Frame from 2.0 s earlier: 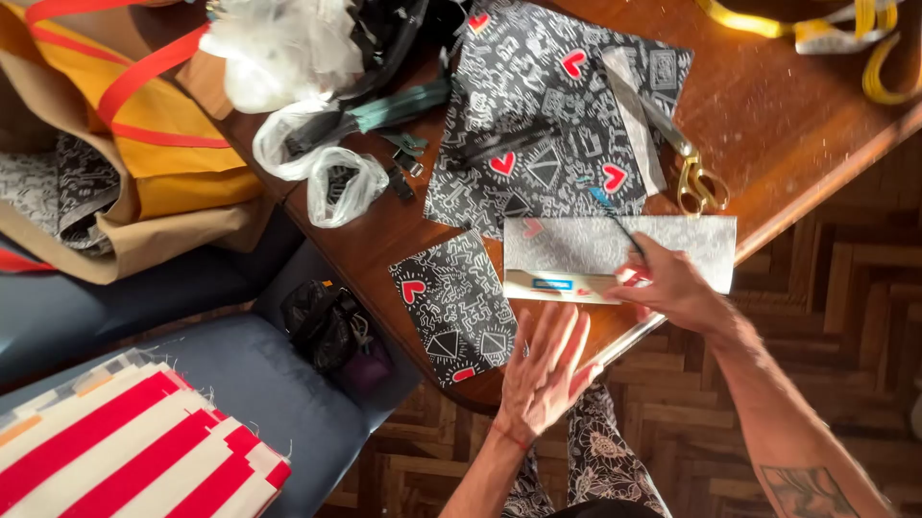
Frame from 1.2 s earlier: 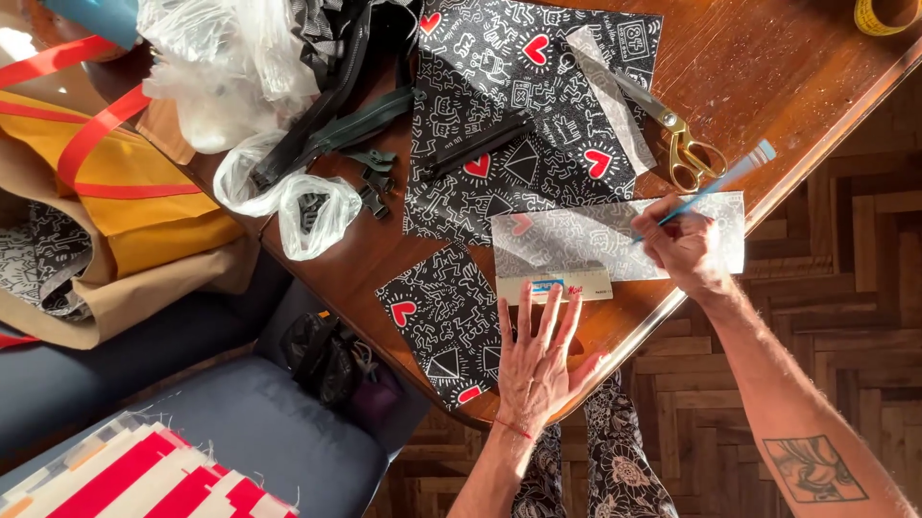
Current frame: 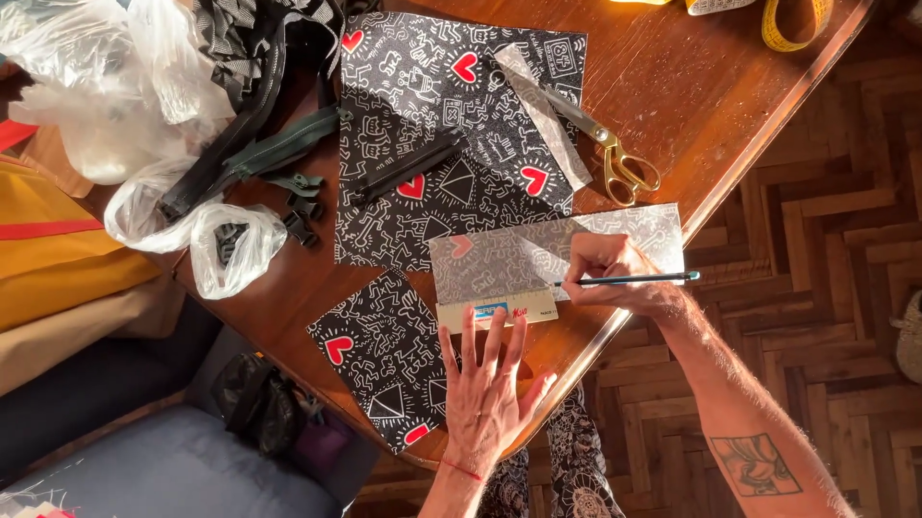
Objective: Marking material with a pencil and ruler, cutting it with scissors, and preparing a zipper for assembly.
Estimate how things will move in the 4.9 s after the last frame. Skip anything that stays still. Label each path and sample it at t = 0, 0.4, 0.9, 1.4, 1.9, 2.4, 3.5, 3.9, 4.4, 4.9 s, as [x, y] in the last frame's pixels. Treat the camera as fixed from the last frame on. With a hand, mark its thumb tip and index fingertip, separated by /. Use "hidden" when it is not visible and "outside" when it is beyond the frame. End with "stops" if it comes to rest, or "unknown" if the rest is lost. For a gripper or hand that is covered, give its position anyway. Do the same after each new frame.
blue pencil: [628, 279] [628, 278] [625, 275] [627, 276] [654, 273] [644, 279] [643, 284] [641, 285] [638, 282] [633, 276]
small cream ruler with blue label: [497, 311] [497, 309] [516, 307] [513, 308] [514, 306] [513, 307] [548, 310] stops
left hand: [555, 372]/[521, 315] [553, 373]/[521, 314] [568, 372]/[543, 313] [567, 372]/[540, 313] [564, 372]/[540, 311] [566, 373]/[539, 313] [528, 328]/[557, 290] [562, 345]/[560, 293] stops
right hand: [566, 286]/[586, 286] [567, 289]/[583, 289] [571, 287]/[585, 285] [567, 288]/[586, 286] [588, 278]/[608, 280] [584, 289]/[599, 288] [577, 286]/[586, 277] [573, 291]/[576, 281] [568, 281]/[571, 261] [576, 261]/[581, 257]

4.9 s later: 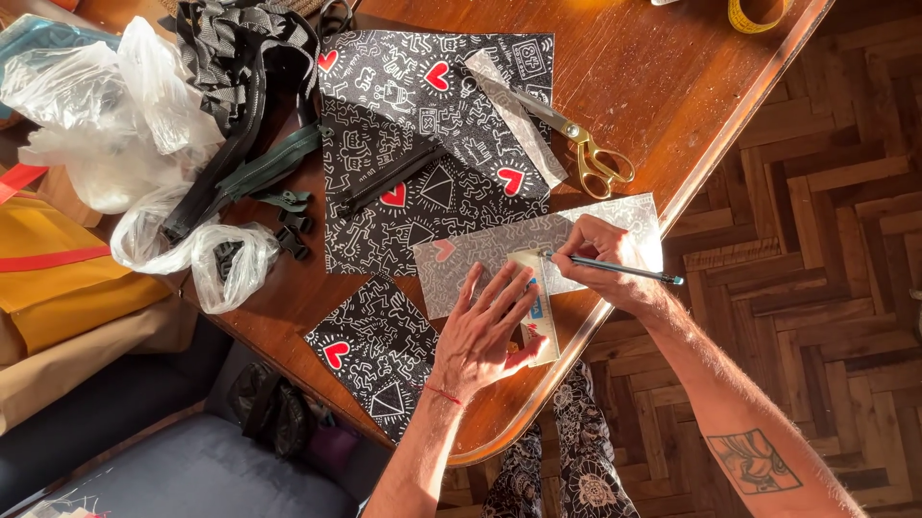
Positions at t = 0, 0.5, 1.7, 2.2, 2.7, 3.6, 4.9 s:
blue pencil: [612, 268] [613, 268] [607, 325] [624, 322] [572, 405] [568, 451] [529, 269]
small cream ruler with blue label: [534, 308] [535, 307] [535, 304] [528, 306] [464, 321] [498, 293] [497, 306]
pale rectangular fabric strip (reverse side of print): [539, 256] [539, 256] [539, 256] [538, 255] [522, 281] [505, 316] [495, 316]
left hand: [545, 339]/[538, 290] [546, 340]/[540, 291] [545, 338]/[539, 288] [539, 337]/[532, 288] [478, 338]/[449, 296] [520, 370]/[482, 330] [529, 377]/[487, 334]
right hand: [556, 256]/[561, 252] [555, 253]/[562, 252] [559, 301]/[569, 303] [603, 273]/[581, 256] [585, 345]/[549, 318] [556, 389]/[524, 361] [479, 290]/[493, 285]

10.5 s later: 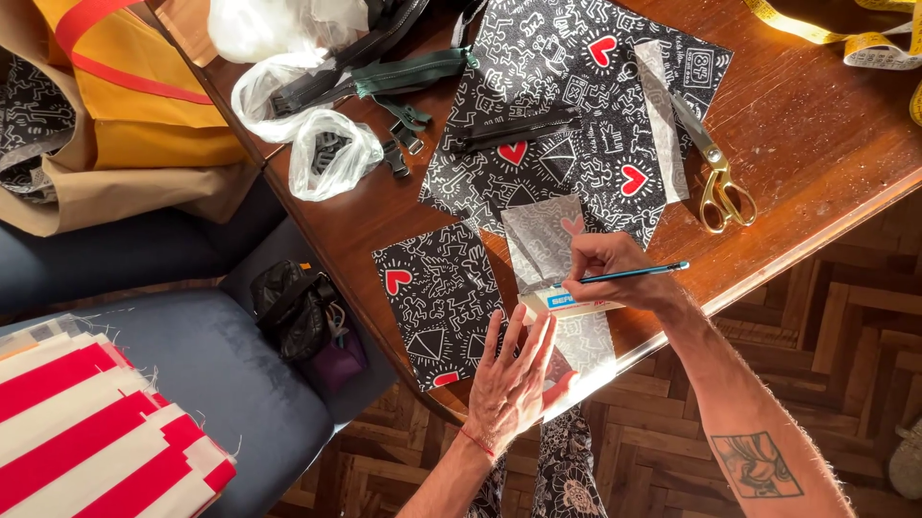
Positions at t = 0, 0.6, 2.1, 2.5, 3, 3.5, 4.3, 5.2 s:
blue pencil: [624, 275] [623, 275] [624, 275] [623, 273] [658, 230] [644, 213] [615, 231] [617, 230]
small cream ruler with blue label: [572, 298] [571, 298] [571, 300] [572, 299] [573, 268] [568, 262] stops
left hand: [576, 372]/[553, 319] [576, 372]/[553, 320] [576, 370]/[555, 318] [578, 371]/[554, 317] [571, 337]/[543, 282] [571, 333]/[547, 277] stops
right hand: [565, 284]/[590, 283] [564, 285]/[590, 282] [565, 285]/[592, 282] [564, 284]/[590, 282] [601, 228]/[615, 223] [577, 215]/[586, 208] [559, 241]/[566, 237] [561, 240]/[567, 237]

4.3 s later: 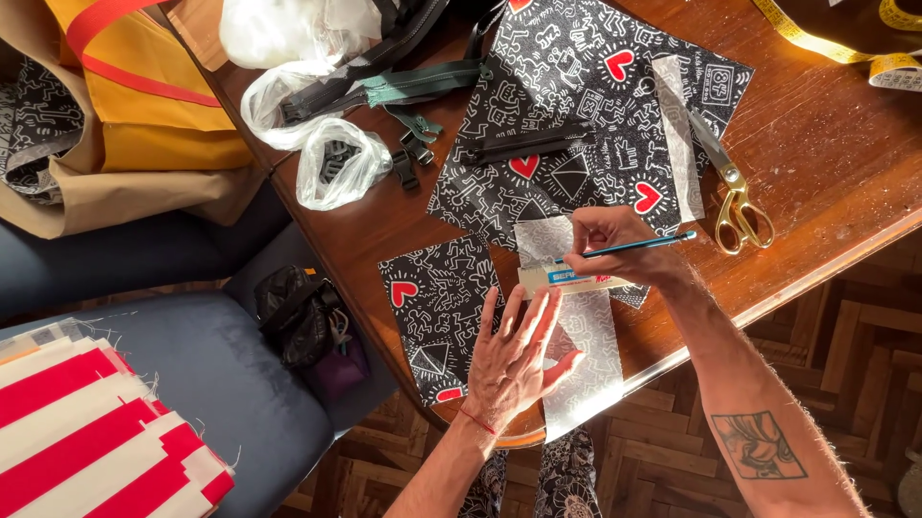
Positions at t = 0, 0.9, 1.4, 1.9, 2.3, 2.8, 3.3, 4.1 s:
blue pencil: [627, 248] [628, 247] [610, 252] [609, 252] [608, 250] [629, 314] [627, 307] [606, 327]
small cream ruler with blue label: [575, 275] [576, 276] [571, 275] [568, 276] [570, 275] [575, 349] [573, 334] [572, 333]
pale rectangular fabric strip (reverse side of print): [571, 324] [571, 324] [571, 324] [571, 324] [571, 324] [561, 361] [560, 369] [560, 369]
left hand: [580, 349]/[558, 292] [578, 351]/[558, 293] [578, 348]/[557, 290] [575, 351]/[557, 291] [575, 352]/[556, 291] [574, 427]/[552, 361] [575, 410]/[550, 349] [572, 405]/[551, 345]
right hand: [569, 255]/[576, 251] [571, 255]/[577, 252] [551, 262]/[555, 258] [553, 256]/[555, 256] [552, 257]/[556, 256] [567, 301]/[578, 294] [563, 301]/[577, 285] [542, 326]/[564, 325]

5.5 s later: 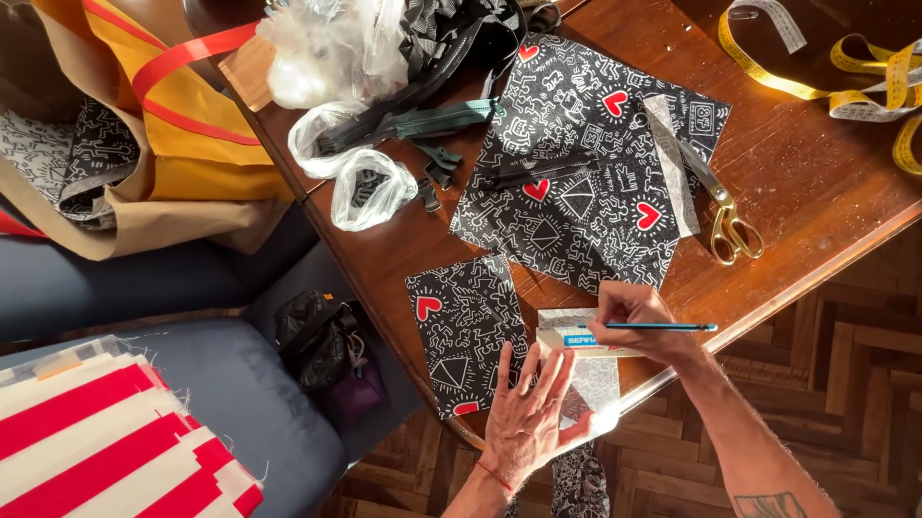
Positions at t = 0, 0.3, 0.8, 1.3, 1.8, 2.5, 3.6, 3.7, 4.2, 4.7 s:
blue pencil: [648, 327] [642, 328] [643, 327] [650, 324] [606, 388] [597, 358] [634, 333] [618, 341] [620, 339] [625, 335]
small cream ruler with blue label: [591, 341] [590, 341] [589, 343] [594, 346] [543, 412] [580, 352] stops
left hand: [597, 415]/[571, 351] [599, 414]/[571, 352] [598, 414]/[572, 352] [602, 420]/[572, 356] [557, 408]/[543, 374] [585, 430]/[575, 376] stops
right hand: [589, 327]/[612, 327] [582, 327]/[605, 328] [587, 325]/[609, 324] [594, 317]/[604, 315] [628, 343]/[589, 322] [620, 319]/[584, 301] [574, 339]/[582, 328] [573, 346]/[570, 340] [568, 343]/[589, 341] [569, 339]/[589, 338]

